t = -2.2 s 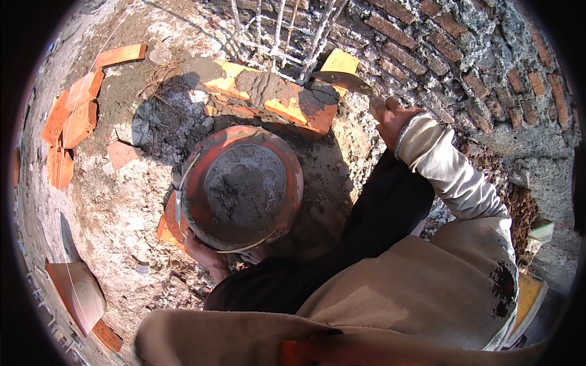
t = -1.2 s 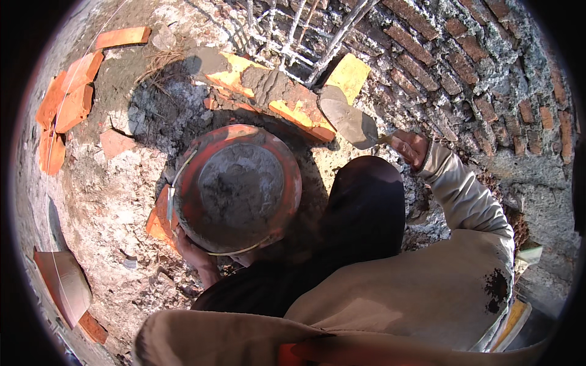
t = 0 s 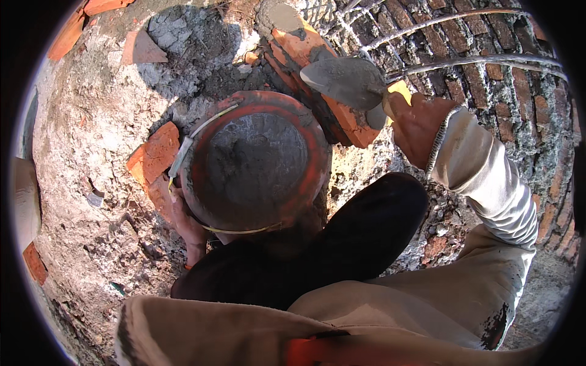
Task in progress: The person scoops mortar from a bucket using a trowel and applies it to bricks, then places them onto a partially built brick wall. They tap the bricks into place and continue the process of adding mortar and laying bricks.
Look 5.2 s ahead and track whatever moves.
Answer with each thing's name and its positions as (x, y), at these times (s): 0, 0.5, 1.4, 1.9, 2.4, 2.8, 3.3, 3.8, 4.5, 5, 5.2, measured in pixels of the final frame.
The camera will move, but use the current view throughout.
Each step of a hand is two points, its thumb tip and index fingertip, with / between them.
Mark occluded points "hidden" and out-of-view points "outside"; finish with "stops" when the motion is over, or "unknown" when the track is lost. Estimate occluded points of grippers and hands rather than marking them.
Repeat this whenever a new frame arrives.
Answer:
steel trowel with wooden handle: (353, 84) (328, 118) (299, 161) (262, 200) (358, 184) (393, 160) (408, 119) (413, 115) (407, 129) (412, 112) (412, 112)
orange mortar bucket: (254, 165) (241, 160) (285, 145) (278, 153) (258, 162) (300, 134) stops
left hand: (175, 192)/(190, 177) (185, 190)/(196, 175) (208, 161)/(217, 169) (194, 163)/(197, 172) (165, 185)/(158, 179) (253, 198)/(235, 184) (387, 126)/(386, 105) (380, 126)/(381, 104) (384, 126)/(385, 107) stops
right hand: (401, 118)/(401, 99) (294, 41)/(295, 28) (299, 193)/(299, 167) (298, 251)/(287, 235) (374, 239)/(363, 228) (409, 205)/(399, 195) (410, 156)/(406, 149) (408, 156)/(412, 145) (409, 166)/(410, 154) (410, 154)/(410, 144) (407, 154)/(412, 142)

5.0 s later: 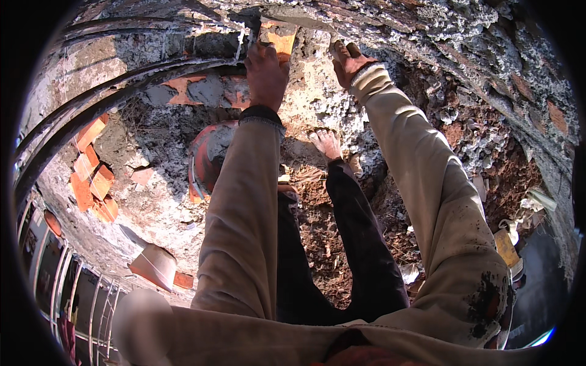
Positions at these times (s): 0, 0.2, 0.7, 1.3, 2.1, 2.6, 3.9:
steel trowel with wooden handle: (306, 20) (307, 18) (309, 60) (292, 44) (304, 69) (318, 73) (303, 47)
left hand: (286, 66)/(274, 50) (286, 62)/(273, 47) (258, 8)/(263, 8) (261, 11)/(255, 7) (245, 40)/(246, 33) (234, 169)/(239, 153) (243, 226)/(244, 214)
right hand: (336, 62)/(334, 47) (337, 61)/(336, 44) (321, 92)/(311, 97) (294, 66)/(293, 74) (315, 95)/(306, 106) (326, 93)/(316, 100) (318, 56)/(309, 59)

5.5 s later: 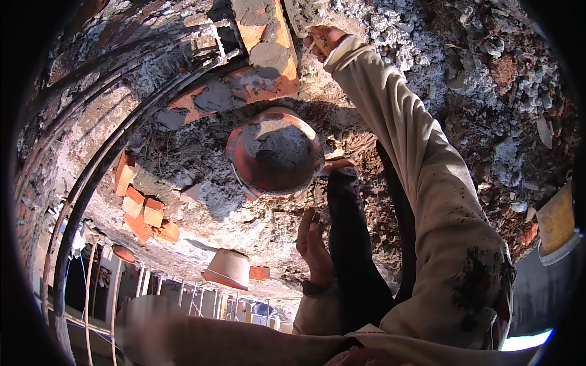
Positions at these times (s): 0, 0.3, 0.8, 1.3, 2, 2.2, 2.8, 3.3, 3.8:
steel trowel with wooden handle: (297, 20) (298, 25) (311, 31) (312, 41) (295, 70) (287, 9) (318, 43) (482, 230) (475, 231)
orange mortar bucket: (274, 151) (274, 151) (274, 151) (274, 151) (274, 151) (274, 151) (273, 173) (274, 244) (265, 287)
left hand: (312, 226)/(309, 211) (315, 226)/(313, 211) (312, 227)/(312, 212) (314, 226)/(314, 213) (263, 196)/(270, 198) (265, 201)/(273, 205) (261, 224)/(270, 234) (260, 285)/(267, 291) (246, 324)/(253, 326)
right hand: (313, 27)/(307, 37) (318, 44)/(319, 58) (324, 44)/(321, 57) (323, 60)/(320, 76) (330, 84)/(336, 73) (322, 38)/(335, 33) (373, 122)/(382, 83) (473, 236)/(480, 218) (477, 247)/(482, 225)

